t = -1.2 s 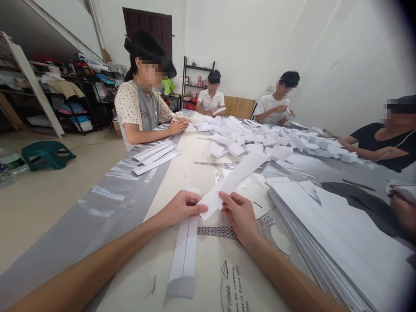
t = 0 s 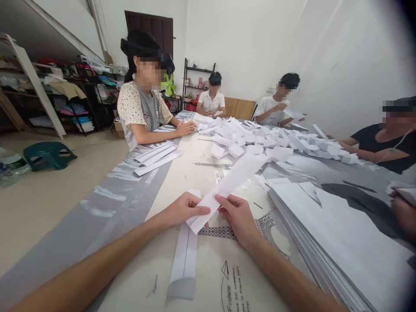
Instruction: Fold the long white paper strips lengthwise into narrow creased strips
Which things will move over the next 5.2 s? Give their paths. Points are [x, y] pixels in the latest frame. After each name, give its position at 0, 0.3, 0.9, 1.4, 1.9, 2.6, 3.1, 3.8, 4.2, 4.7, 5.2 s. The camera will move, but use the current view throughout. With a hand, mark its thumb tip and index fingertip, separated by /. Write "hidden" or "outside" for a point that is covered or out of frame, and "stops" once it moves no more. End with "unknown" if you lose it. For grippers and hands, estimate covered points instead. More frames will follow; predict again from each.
long white paper strip: [228, 187] [225, 190] [223, 192] [218, 195] [212, 196] [212, 202] [212, 204] [212, 211] [211, 215] [209, 217] [205, 220]
left hand: [213, 210]/[209, 222] [213, 208]/[212, 218] [213, 207]/[212, 217] [213, 205]/[213, 214] [210, 202]/[197, 213] [212, 208]/[194, 213] [210, 211]/[194, 213] [212, 218]/[194, 215] [214, 222]/[197, 221] [212, 225]/[202, 227] [211, 229]/[204, 232]
right hand: [217, 197]/[220, 208] [216, 198]/[218, 209] [215, 199]/[215, 206] [213, 200]/[214, 207] [218, 195]/[223, 202] [222, 194]/[227, 208] [222, 193]/[219, 199] [232, 186]/[228, 191] [237, 186]/[237, 194] [240, 186]/[242, 197] [240, 186]/[242, 196]

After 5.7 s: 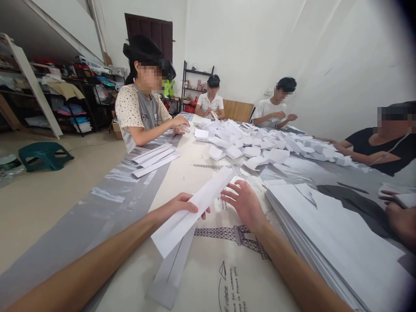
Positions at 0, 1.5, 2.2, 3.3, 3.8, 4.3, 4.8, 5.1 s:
long white paper strip: [195, 208] [201, 210] [203, 209] [205, 209] [204, 212] [203, 215] [196, 225] [191, 233]
left hand: [200, 212]/[207, 214] [207, 212]/[212, 215] [210, 210]/[212, 215] [213, 210]/[214, 215] [213, 213]/[212, 219] [213, 214]/[212, 225] stops
right hand: [241, 183]/[234, 185] [213, 204]/[207, 207] [214, 203]/[214, 203] [215, 199]/[215, 207] [217, 197]/[221, 204] [222, 194]/[221, 198] [220, 195]/[223, 206] [215, 199]/[217, 209]

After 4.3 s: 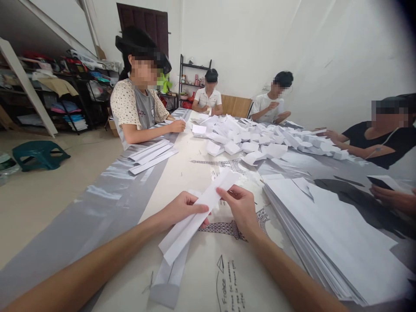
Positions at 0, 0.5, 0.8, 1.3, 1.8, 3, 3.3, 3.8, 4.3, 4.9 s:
long white paper strip: [200, 211] [194, 221] [188, 229] [187, 232] [187, 232] [176, 238] [176, 238] [177, 238] [178, 248] [175, 246]
right hand: [219, 189]/[218, 194] [218, 190]/[221, 201] [212, 194]/[215, 205] [217, 190]/[219, 201] [218, 190]/[218, 197] [215, 193]/[215, 195] [215, 193]/[216, 193] [215, 191]/[214, 190] [210, 195]/[208, 201] [210, 197]/[211, 206]

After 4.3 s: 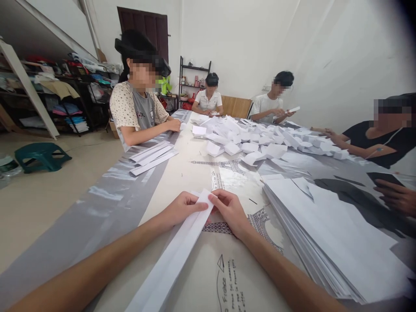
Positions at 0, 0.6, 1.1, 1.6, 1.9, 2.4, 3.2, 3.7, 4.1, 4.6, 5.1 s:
long white paper strip: [179, 247] [176, 246] [188, 227] [195, 221] [205, 209] [212, 199] [218, 188] [222, 192] [228, 192] [211, 196] [207, 196]
left hand: [209, 206]/[210, 219] [210, 207]/[210, 220] [210, 206]/[209, 219] [210, 206]/[208, 217] [210, 207]/[208, 220] [209, 210]/[209, 219] [209, 212]/[210, 219] [200, 212]/[198, 224] [186, 210]/[182, 228] [185, 216]/[178, 229] [183, 215]/[172, 230]
right hand: [210, 195]/[208, 202] [210, 198]/[212, 206] [215, 192]/[216, 200] [216, 192]/[217, 202] [221, 188]/[220, 197] [222, 188]/[223, 200] [219, 189]/[223, 202] [210, 199]/[220, 215] [208, 200]/[221, 220] [197, 206]/[207, 222] [204, 199]/[207, 209]

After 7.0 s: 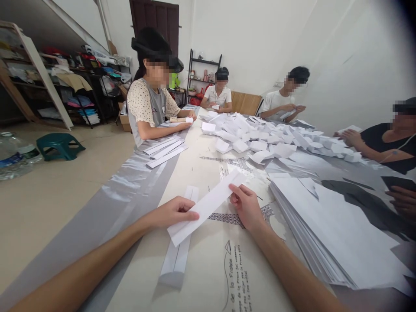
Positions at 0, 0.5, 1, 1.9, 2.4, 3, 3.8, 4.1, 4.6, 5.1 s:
long white paper strip: [208, 205] [208, 204] [211, 202] [208, 190] [203, 191] [207, 218] [215, 227] [210, 226] [210, 232] [210, 234]
left hand: [201, 217]/[186, 219] [202, 214]/[186, 217] [200, 214]/[187, 220] [185, 195]/[181, 202] [191, 200]/[194, 201] [207, 208]/[201, 218] [204, 187]/[203, 197] [200, 186]/[200, 194] [200, 186]/[196, 194] [201, 184]/[195, 195]
right hand: [231, 185]/[238, 197] [232, 184]/[239, 197] [234, 184]/[235, 193] [244, 181]/[244, 185] [234, 184]/[229, 185] [208, 200]/[206, 200] [207, 201]/[209, 182] [208, 200]/[206, 183] [205, 203]/[198, 187] [202, 203]/[197, 187]

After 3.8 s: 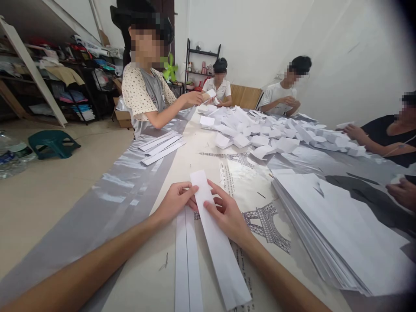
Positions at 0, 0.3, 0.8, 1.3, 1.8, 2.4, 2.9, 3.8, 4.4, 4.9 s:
long white paper strip: [214, 230] [210, 229] [210, 237] [209, 239] [206, 236] [215, 233] [215, 237] [217, 233] stops
left hand: [202, 187]/[202, 197] [198, 185]/[198, 194] [198, 185]/[194, 194] [198, 183]/[193, 195] [197, 183]/[195, 193] [198, 187]/[198, 184] [199, 188]/[199, 188] [196, 182]/[198, 179] [195, 181]/[199, 179] [194, 180]/[197, 183]
right hand: [206, 202]/[208, 181] [206, 201]/[204, 182] [204, 204]/[196, 187] [200, 205]/[194, 186] [198, 201]/[195, 201] [203, 198]/[196, 203] [201, 202]/[197, 208] [202, 198]/[198, 212] [202, 200]/[198, 216] [201, 201]/[199, 217]

